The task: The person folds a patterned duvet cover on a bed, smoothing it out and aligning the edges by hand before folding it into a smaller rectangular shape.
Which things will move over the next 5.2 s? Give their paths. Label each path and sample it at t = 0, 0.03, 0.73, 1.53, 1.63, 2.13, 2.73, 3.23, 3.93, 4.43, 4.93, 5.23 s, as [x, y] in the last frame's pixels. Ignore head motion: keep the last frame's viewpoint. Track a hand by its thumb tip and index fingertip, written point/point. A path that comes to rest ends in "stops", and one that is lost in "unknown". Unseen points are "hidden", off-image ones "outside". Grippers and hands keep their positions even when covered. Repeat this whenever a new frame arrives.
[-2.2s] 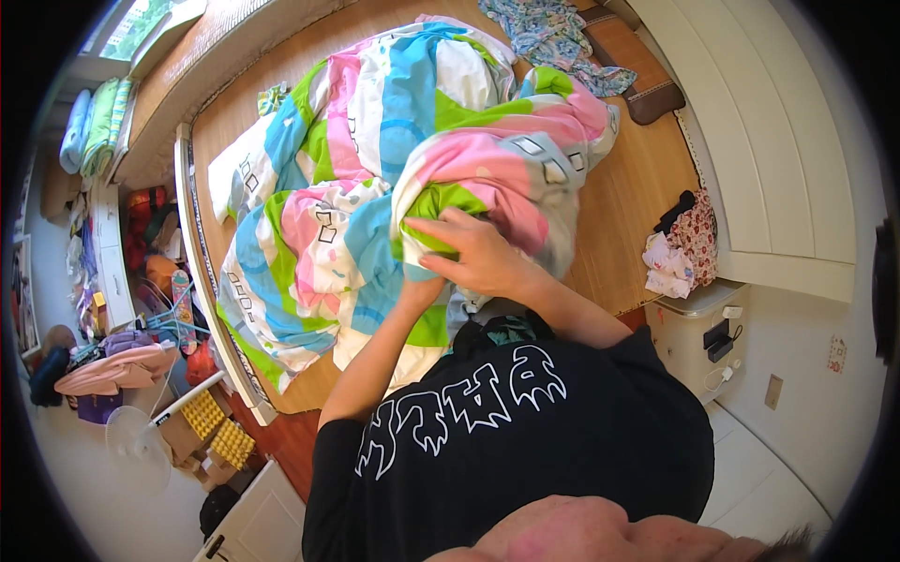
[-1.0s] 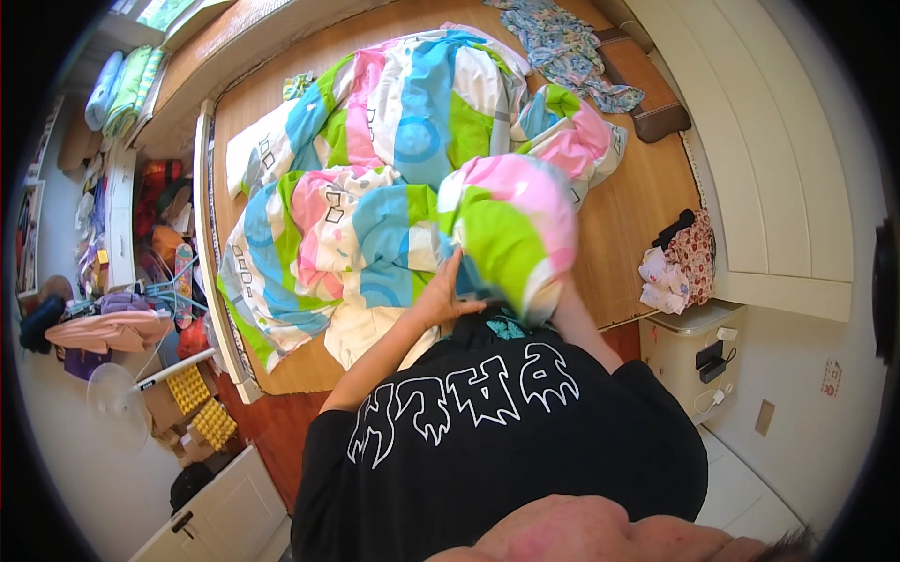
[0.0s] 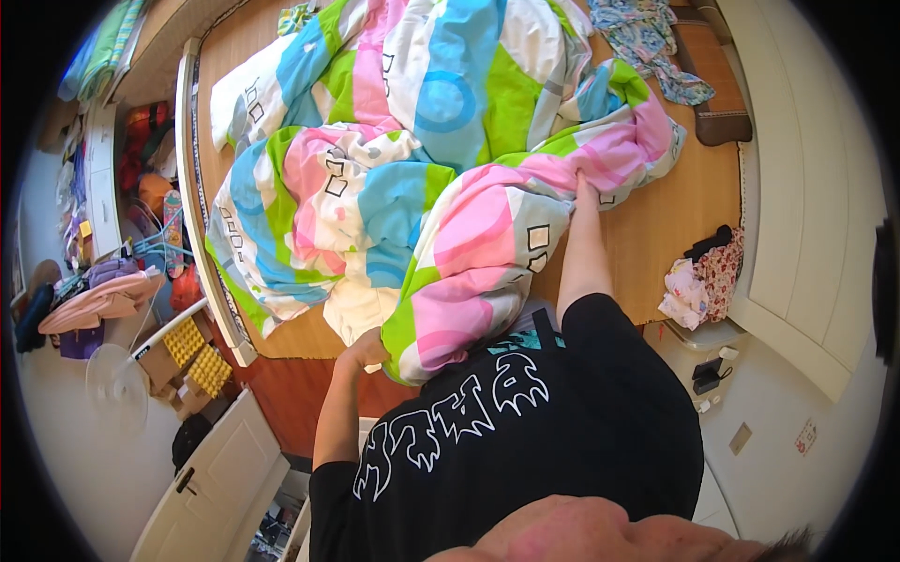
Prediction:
colorful striped duvet cover: [429, 166] [426, 169] [415, 183] [363, 180] [354, 187] [443, 148] [435, 158] [417, 175] [349, 228] [326, 280] [356, 285] [352, 297]
left hand: [401, 351]/[406, 335] [399, 350]/[403, 335] [412, 347]/[413, 338] [430, 333]/[432, 325] [431, 332]/[433, 325] [503, 249]/[513, 230] [408, 305]/[409, 296] [428, 357]/[427, 352] [314, 303]/[324, 275] [261, 450]/[259, 438] [336, 418]/[335, 412] [318, 409]/[319, 399]
right hand: [578, 163]/[574, 170] [584, 159]/[583, 163] [667, 220]/[662, 217] [382, 293]/[388, 288] [395, 236]/[398, 228] [749, 153]/[763, 156] [496, 226]/[502, 202] [419, 236]/[400, 200] [451, 343]/[449, 343] [453, 344]/[436, 325] [484, 325]/[473, 308] [472, 319]/[457, 302]

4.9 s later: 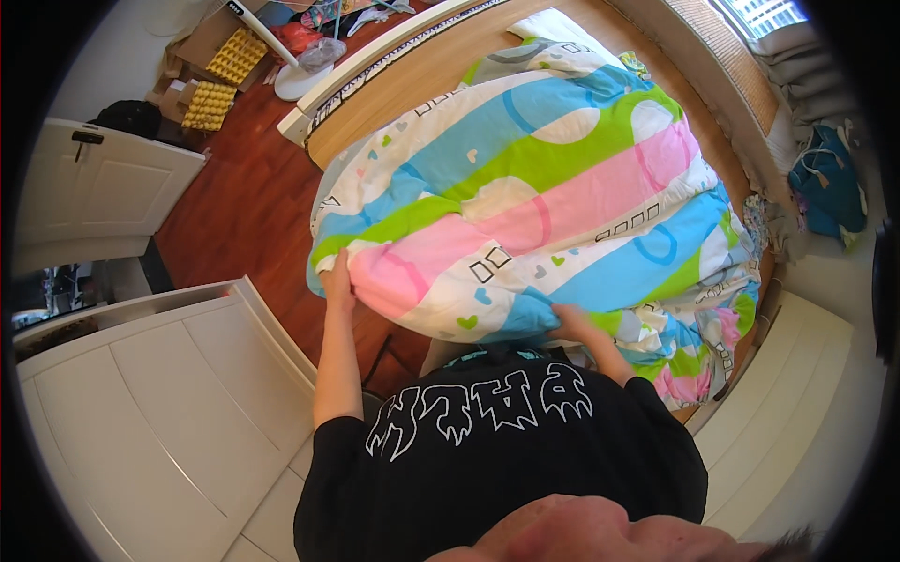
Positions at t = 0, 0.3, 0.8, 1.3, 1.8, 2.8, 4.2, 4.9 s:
colorful striped duvet cover: [541, 211] [550, 214] [580, 220] [596, 272] [613, 294] [673, 404] [653, 405] [661, 447]
left hand: [343, 250]/[338, 245] [348, 223]/[350, 218] [395, 175]/[378, 156] [516, 303]/[550, 290] [546, 258]/[546, 255] [604, 448]/[627, 428] [645, 424]/[650, 400] [646, 477]/[652, 468]
right hand: [550, 334]/[554, 317] [564, 321]/[571, 301] [557, 361]/[562, 354] [589, 380]/[576, 382] [625, 407]/[628, 404] [632, 457]/[637, 453] [684, 478]/[678, 465] [702, 501]/[698, 493]

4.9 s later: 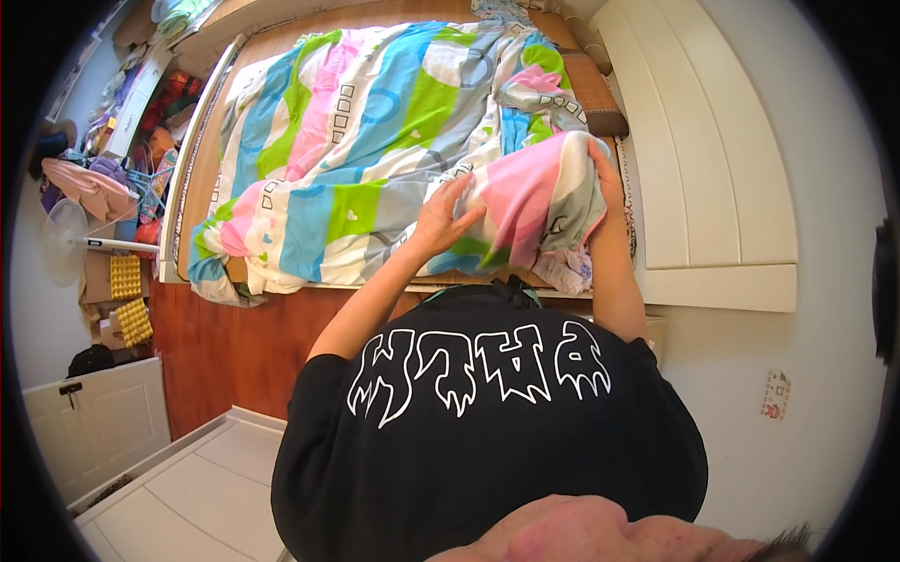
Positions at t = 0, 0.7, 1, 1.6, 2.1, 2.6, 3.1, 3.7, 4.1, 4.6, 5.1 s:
colorful striped duvet cover: [401, 157] [415, 155] [403, 158] [413, 159] [438, 154] [413, 154] [417, 155] [419, 155] [409, 145] [386, 146] [376, 145]
left hand: [483, 203]/[482, 191] [511, 179]/[506, 188] [505, 192]/[502, 196] [476, 172]/[476, 185] [373, 70]/[381, 78] [501, 233]/[511, 236] [488, 155]/[504, 155] [510, 203]/[505, 208] [523, 226]/[516, 238] [522, 217]/[520, 233] [484, 182]/[503, 196]
right hand: [590, 145]/[565, 145] [566, 194]/[545, 184] [539, 218]/[524, 205] [565, 238]/[557, 218] [602, 262]/[591, 237] [539, 208]/[523, 197] [512, 238]/[516, 224] [532, 215]/[525, 204] [537, 226]/[530, 208] [525, 231]/[521, 217] [584, 183]/[580, 180]

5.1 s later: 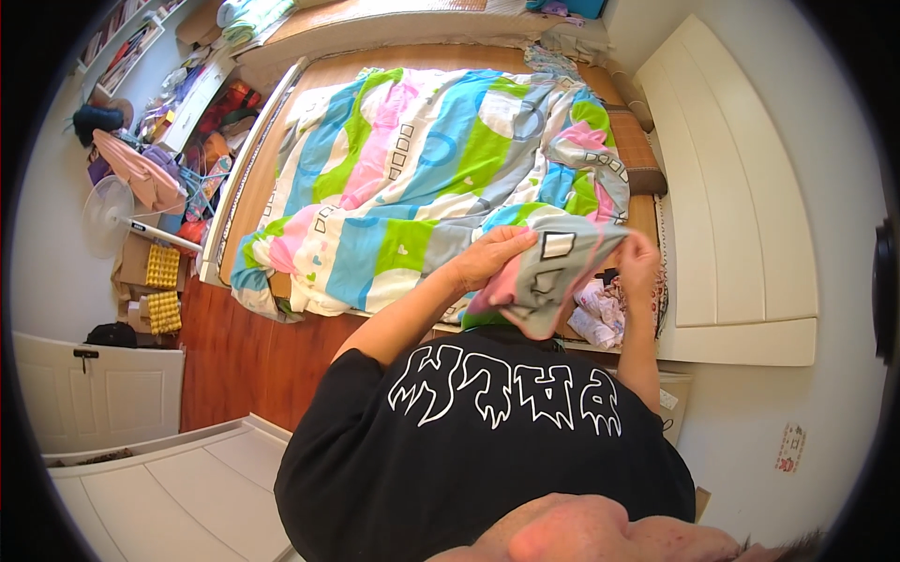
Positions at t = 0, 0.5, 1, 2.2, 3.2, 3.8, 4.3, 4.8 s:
colorful striped duvet cover: [439, 190] [435, 187] [433, 188] [436, 190] [464, 204] [482, 199] [496, 204] [492, 208]
left hand: [537, 235]/[552, 249] [571, 246]/[579, 260] [563, 255]/[549, 273] [558, 258]/[533, 265] [526, 240]/[524, 233] [507, 252]/[517, 271] [450, 262]/[456, 266] [451, 330]/[435, 298]
right hand: [624, 240]/[620, 238] [571, 278]/[570, 261] [565, 278]/[559, 273] [544, 284]/[542, 273] [586, 270]/[577, 256] [535, 287]/[537, 273] [548, 303]/[544, 303] [532, 264]/[553, 242]

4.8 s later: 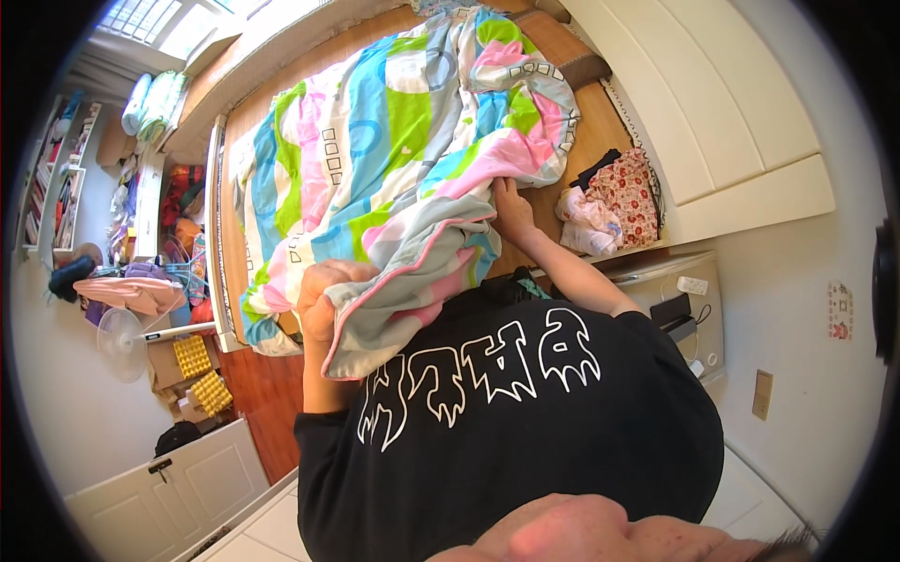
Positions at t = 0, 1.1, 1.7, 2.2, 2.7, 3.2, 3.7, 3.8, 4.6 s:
colorful striped duvet cover: [397, 180] [368, 184] [359, 185] [373, 172] [372, 202] [353, 203] [308, 225] [306, 225] [332, 212]
left hand: [372, 326]/[350, 301] [300, 283]/[318, 263] [353, 245]/[360, 251] [431, 241]/[442, 210] [447, 200]/[488, 206] [463, 279]/[466, 230] [435, 256]/[433, 231] [438, 248]/[439, 222] [440, 305]/[452, 300]
right hand: [484, 207]/[495, 176] [511, 211]/[483, 203] [605, 121]/[595, 121] [666, 126]/[659, 129] [565, 204]/[549, 158] [507, 210]/[497, 200] [521, 250]/[514, 239] [520, 245]/[516, 231] [514, 288]/[496, 285]

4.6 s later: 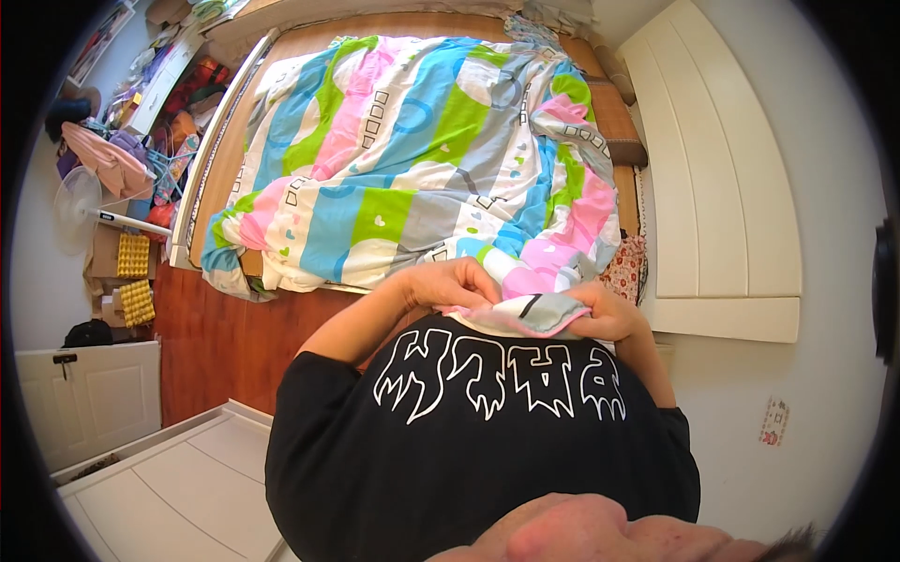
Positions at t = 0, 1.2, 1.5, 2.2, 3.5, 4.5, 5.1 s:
colorful striped duvet cover: [419, 169] [423, 171] [426, 172] [445, 186] [448, 178] [446, 170] [461, 171]
left hand: [485, 305]/[495, 305] [485, 328]/[510, 311] [510, 324]/[520, 315] [508, 313]/[508, 304] [489, 198]/[502, 196] [505, 254]/[524, 219] [521, 262]/[544, 226]
right hand: [564, 315]/[547, 307] [524, 319]/[509, 309] [523, 320]/[510, 308] [532, 300]/[529, 292] [585, 228]/[577, 222] [602, 220]/[598, 213] [591, 270]/[585, 228]

